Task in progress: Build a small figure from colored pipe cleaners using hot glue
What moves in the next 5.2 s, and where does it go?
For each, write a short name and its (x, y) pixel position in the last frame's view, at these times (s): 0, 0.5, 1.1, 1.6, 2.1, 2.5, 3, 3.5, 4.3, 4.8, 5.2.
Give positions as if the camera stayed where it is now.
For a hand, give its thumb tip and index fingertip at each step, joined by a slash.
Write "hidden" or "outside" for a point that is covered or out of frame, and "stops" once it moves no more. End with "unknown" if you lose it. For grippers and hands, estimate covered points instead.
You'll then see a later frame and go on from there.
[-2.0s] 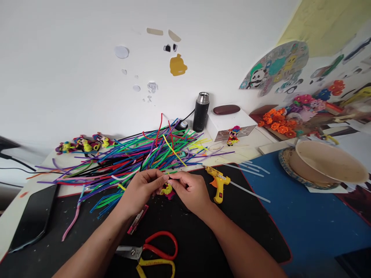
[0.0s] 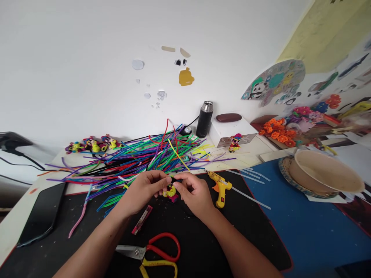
short black pipe cleaner piece: (173, 180) (179, 188) (193, 189) (194, 187) (191, 193) (190, 193) (190, 193) (190, 193) hidden hidden hidden
short black pipe cleaner piece: hidden hidden hidden hidden hidden hidden (189, 198) (189, 198) (191, 192) (192, 188) (185, 183)
left hand: (175, 180)/(169, 188) (182, 186)/(175, 194) (180, 205)/(190, 193) (184, 197)/(188, 197) (183, 204)/(185, 197) (181, 207)/(181, 205) (182, 211)/(182, 209) (181, 217)/(183, 213) (187, 188)/(189, 191) (188, 187)/(189, 191) (187, 184)/(182, 186)
right hand: (175, 183)/(173, 179) (182, 190)/(179, 186) (196, 191)/(196, 187) (196, 189)/(196, 187) (194, 195)/(194, 191) (192, 196)/(191, 190) (196, 194)/(196, 193) (196, 191)/(195, 191) (199, 190)/(197, 190) (198, 191)/(196, 192) (188, 186)/(187, 186)

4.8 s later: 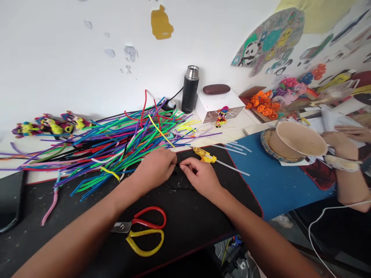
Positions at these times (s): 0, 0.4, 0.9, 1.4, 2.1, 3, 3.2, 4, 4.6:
short black pipe cleaner piece: (177, 164) (167, 160) (161, 165) (161, 167) (155, 167) (153, 172) (153, 173) (155, 175) (150, 180)
left hand: (172, 163)/(174, 167) (168, 161)/(164, 163) (160, 168)/(157, 170) (161, 170)/(158, 172) (155, 167)/(150, 172) (152, 176)/(147, 177) (153, 177)/(148, 179) (155, 174)/(151, 181) (146, 178)/(141, 185)
right hand: (183, 166)/(180, 168) (170, 162)/(170, 163) (163, 167)/(164, 170) (162, 169)/(165, 172) (155, 172)/(158, 172) (156, 176)/(161, 177) (156, 175)/(159, 176) (156, 173)/(161, 178) (152, 180)/(158, 184)

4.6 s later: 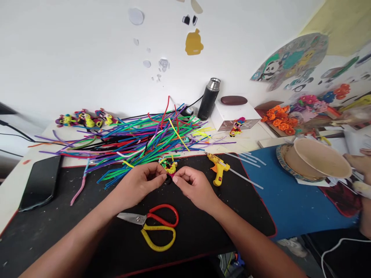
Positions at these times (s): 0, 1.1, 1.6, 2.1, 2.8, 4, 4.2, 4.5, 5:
scissors with red and yellow handles: (152, 224) (144, 231) (152, 223) (164, 206) (162, 197) (141, 224) (130, 234) (122, 230) (134, 224)
short black pipe cleaner piece: (169, 178) (142, 163) (117, 148) (135, 148) (147, 159) (103, 186) (101, 185) (134, 175) (170, 162)
left hand: (169, 175)/(162, 180) (143, 160)/(139, 169) (114, 146)/(113, 155) (132, 144)/(131, 151) (145, 158)/(143, 167) (103, 187)/(99, 195) (99, 183)/(96, 193) (131, 173)/(129, 182) (173, 161)/(166, 170)
right hand: (172, 178)/(175, 183) (158, 251)/(149, 228) (150, 248)/(145, 224) (169, 206)/(154, 201) (158, 195)/(149, 191) (119, 238)/(131, 227) (112, 252)/(128, 230) (123, 236)/(125, 224) (172, 172)/(172, 166)

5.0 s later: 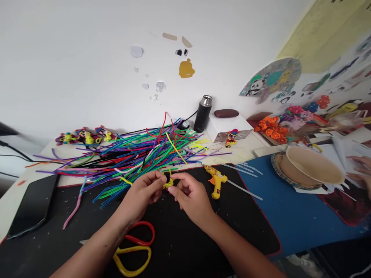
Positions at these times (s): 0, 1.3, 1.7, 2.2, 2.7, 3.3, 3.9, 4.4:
short black pipe cleaner piece: (168, 177) (173, 184) (174, 185) (175, 183) (174, 187) (175, 188) (176, 188) hidden
left hand: (170, 176)/(164, 185) (178, 181)/(170, 189) (179, 183)/(171, 192) (177, 182)/(173, 189) (173, 190)/(175, 188) (172, 189)/(176, 189) (174, 190)/(175, 189) (184, 176)/(184, 178)
right hand: (170, 188)/(170, 180) (174, 186)/(173, 184) (174, 187)/(173, 188) (177, 183)/(177, 187) (176, 184)/(177, 192) (177, 184)/(176, 192) (176, 186)/(177, 193) (180, 208)/(182, 214)

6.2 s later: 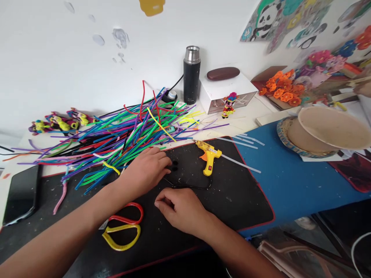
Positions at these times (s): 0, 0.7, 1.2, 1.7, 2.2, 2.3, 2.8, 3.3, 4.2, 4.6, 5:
left hand: (168, 169)/(169, 168) (172, 169)/(173, 170) (173, 168)/(172, 171) (173, 168)/(172, 170) (170, 168)/(172, 165) (167, 167)/(169, 165) (169, 168)/(171, 167) (170, 160)/(172, 161) (173, 159)/(173, 163) (174, 167)/(175, 168) (174, 168)/(173, 171)

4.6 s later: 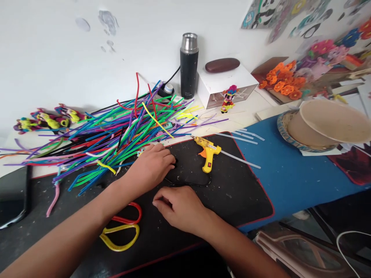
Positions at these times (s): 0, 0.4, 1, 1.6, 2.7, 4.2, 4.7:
left hand: (173, 165)/(173, 166) (172, 166)/(172, 169) (170, 168)/(170, 173) (147, 154)/(149, 152) (143, 154)/(146, 159) (146, 158)/(146, 164) (146, 159)/(146, 166)
right hand: (154, 203)/(153, 204) (155, 202)/(154, 204) (155, 205)/(154, 207) (161, 171)/(163, 176) (144, 156)/(152, 162) (148, 159)/(156, 163) (146, 162)/(155, 162)

